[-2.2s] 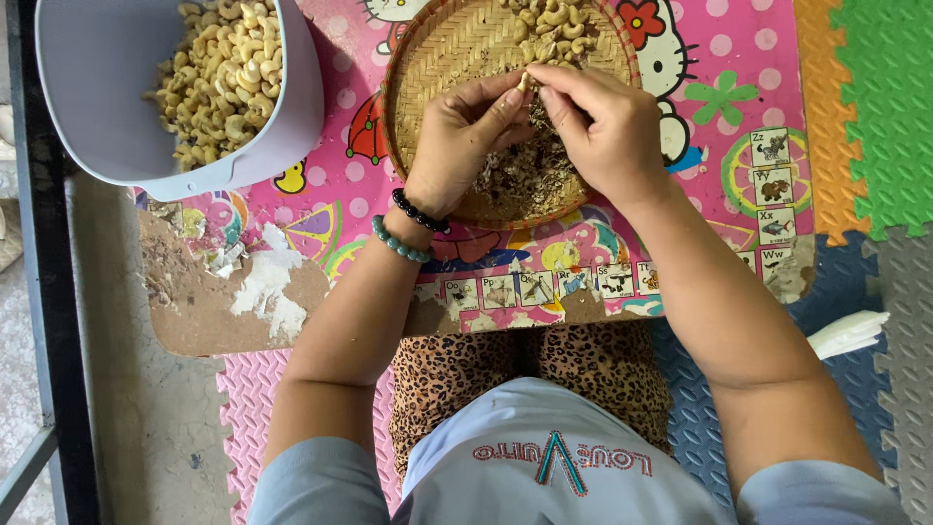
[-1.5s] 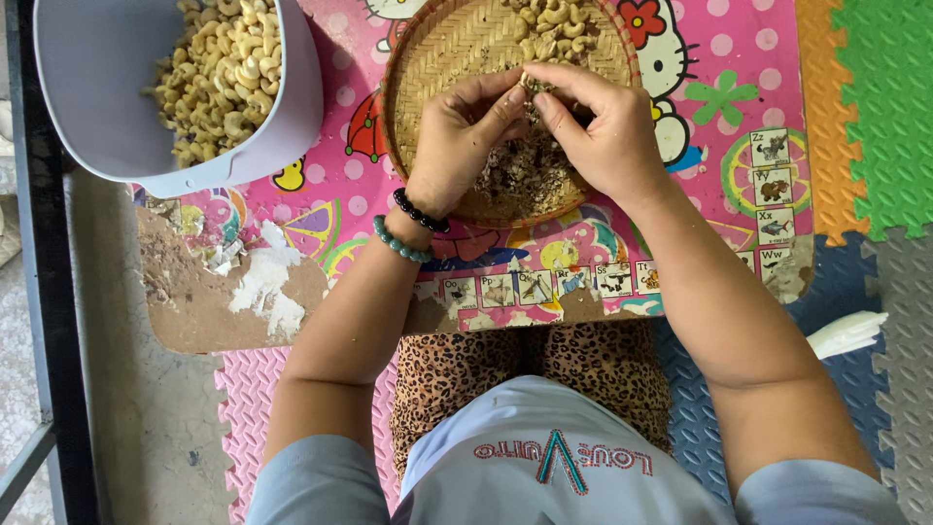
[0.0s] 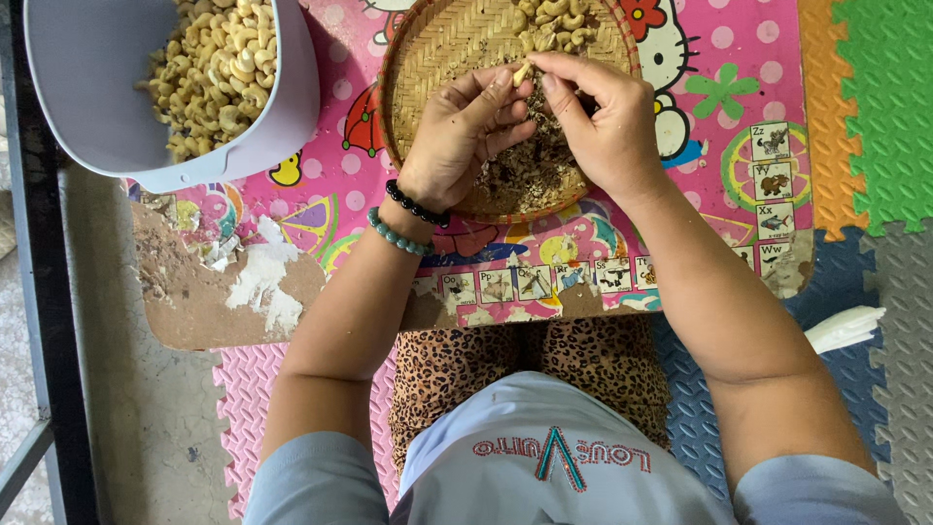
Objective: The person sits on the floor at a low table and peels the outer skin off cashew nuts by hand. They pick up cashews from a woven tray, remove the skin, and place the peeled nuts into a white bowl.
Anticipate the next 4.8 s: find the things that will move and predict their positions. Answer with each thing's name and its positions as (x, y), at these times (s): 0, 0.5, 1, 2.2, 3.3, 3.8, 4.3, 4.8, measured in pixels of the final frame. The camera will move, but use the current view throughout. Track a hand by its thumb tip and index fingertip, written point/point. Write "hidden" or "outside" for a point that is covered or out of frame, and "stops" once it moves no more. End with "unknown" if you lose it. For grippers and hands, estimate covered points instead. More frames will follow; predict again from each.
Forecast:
left hand: (507, 82)/(519, 75) outside outside (501, 88)/(514, 60) (501, 94)/(514, 71) (502, 91)/(513, 68) (507, 97)/(517, 71) (503, 90)/(512, 70)
right hand: (547, 75)/(532, 56) (591, 45)/(584, 17) (588, 49)/(576, 24) (533, 96)/(521, 66) (534, 97)/(522, 70) (535, 95)/(523, 66) (539, 84)/(522, 68) (534, 95)/(522, 64)

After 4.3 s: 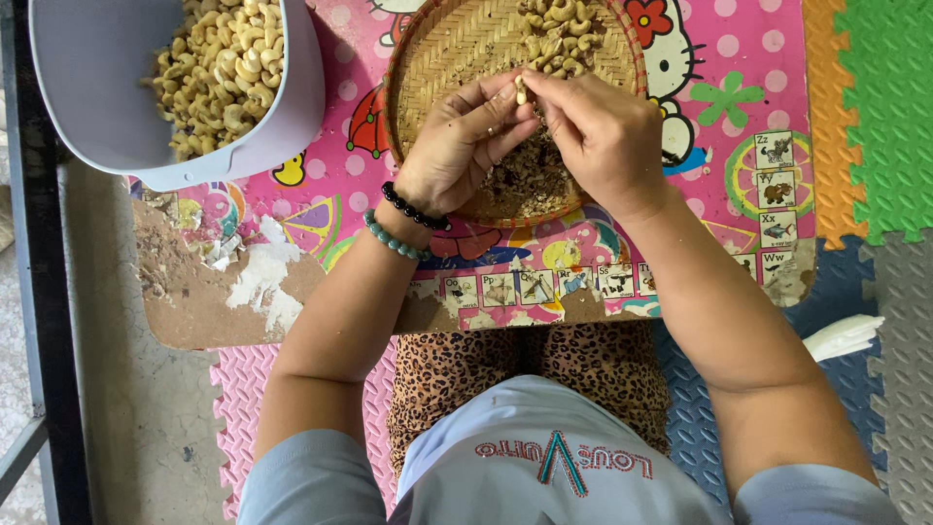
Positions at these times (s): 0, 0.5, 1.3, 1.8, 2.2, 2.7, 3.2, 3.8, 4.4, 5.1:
left hand: (512, 102)/(522, 75) (508, 95)/(518, 74) (510, 95)/(514, 48) (521, 99)/(513, 75) (522, 101)/(511, 68) (530, 109)/(515, 62) (522, 102)/(523, 65) (519, 102)/(520, 71) stops
right hand: (545, 90)/(529, 73) (541, 100)/(529, 69) (546, 95)/(534, 63) (543, 100)/(535, 62) (541, 100)/(533, 59) (543, 91)/(539, 61) (544, 99)/(536, 60) (544, 89)/(535, 65) (541, 102)/(532, 67) (548, 91)/(542, 59)

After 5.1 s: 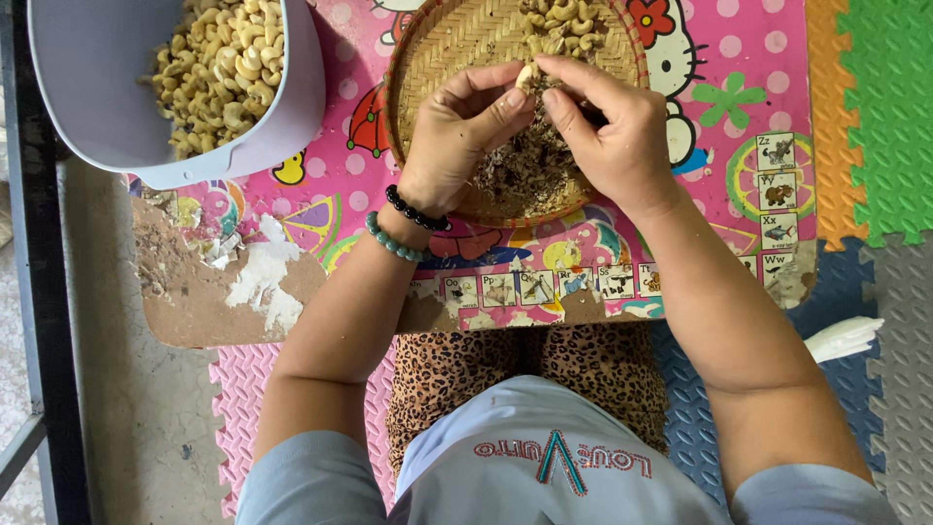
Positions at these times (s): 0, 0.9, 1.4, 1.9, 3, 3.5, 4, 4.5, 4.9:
left hand: (518, 100)/(517, 72) (522, 95)/(515, 61) (521, 100)/(521, 77) (532, 106)/(526, 60) (532, 109)/(533, 84) (529, 107)/(527, 87) (528, 108)/(524, 87) (529, 107)/(528, 81) (524, 101)/(518, 84)

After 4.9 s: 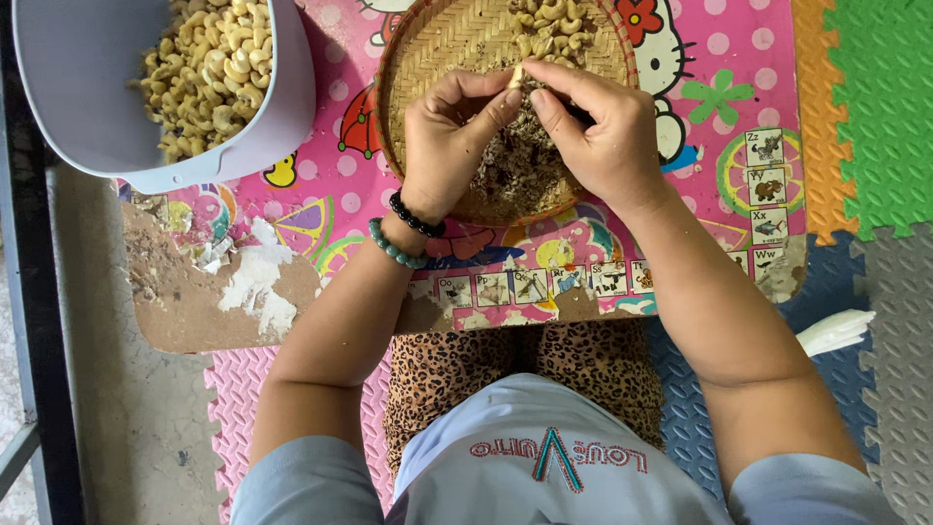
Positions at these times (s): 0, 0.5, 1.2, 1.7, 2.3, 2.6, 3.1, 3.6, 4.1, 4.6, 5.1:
left hand: (514, 99)/(507, 83) (515, 101)/(508, 86) (519, 106)/(513, 92) (516, 104)/(510, 91) (514, 99)/(505, 85) (515, 99)/(507, 93) (504, 93)/(510, 74) (507, 91)/(514, 78) (502, 90)/(508, 76) (496, 89)/(502, 78) (445, 47)/(516, 7)
right hand: (537, 92)/(530, 62) (544, 83)/(533, 58) (544, 87)/(533, 63) (546, 86)/(534, 61) (535, 97)/(526, 64) (534, 89)/(520, 67) (537, 93)/(530, 62) (545, 80)/(531, 61) (533, 91)/(519, 70) (580, 54)/(574, 27) (602, 41)/(595, 11)

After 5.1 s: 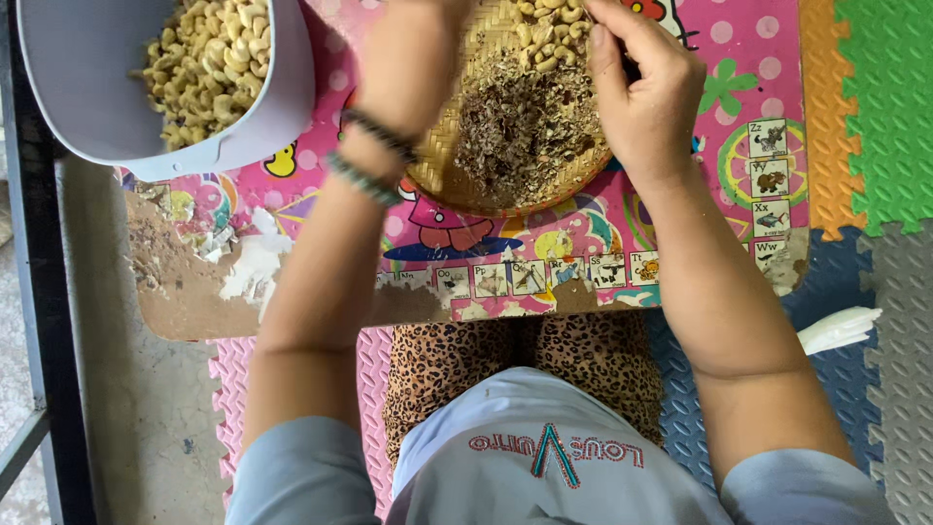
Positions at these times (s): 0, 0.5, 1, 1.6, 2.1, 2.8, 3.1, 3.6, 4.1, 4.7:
cashew nut: hidden (522, 40) (506, 66) (502, 85) (501, 86) (521, 103) (504, 93) (478, 76) (496, 74) (498, 78)
left hand: (445, 36)/outside (521, 57)/(529, 36) (508, 87)/(510, 70) (508, 99)/(510, 86) (503, 99)/(502, 87) (500, 94)/(508, 65) (467, 90)/(489, 61) (474, 83)/(470, 44) (497, 93)/(492, 44) (501, 93)/(492, 73)
right hand: (600, 27)/outside (567, 53)/(558, 23) (528, 88)/(516, 54) (531, 81)/(508, 66) (520, 91)/(507, 68) (521, 88)/(510, 60) (558, 60)/(547, 35) (523, 92)/(510, 64) stops

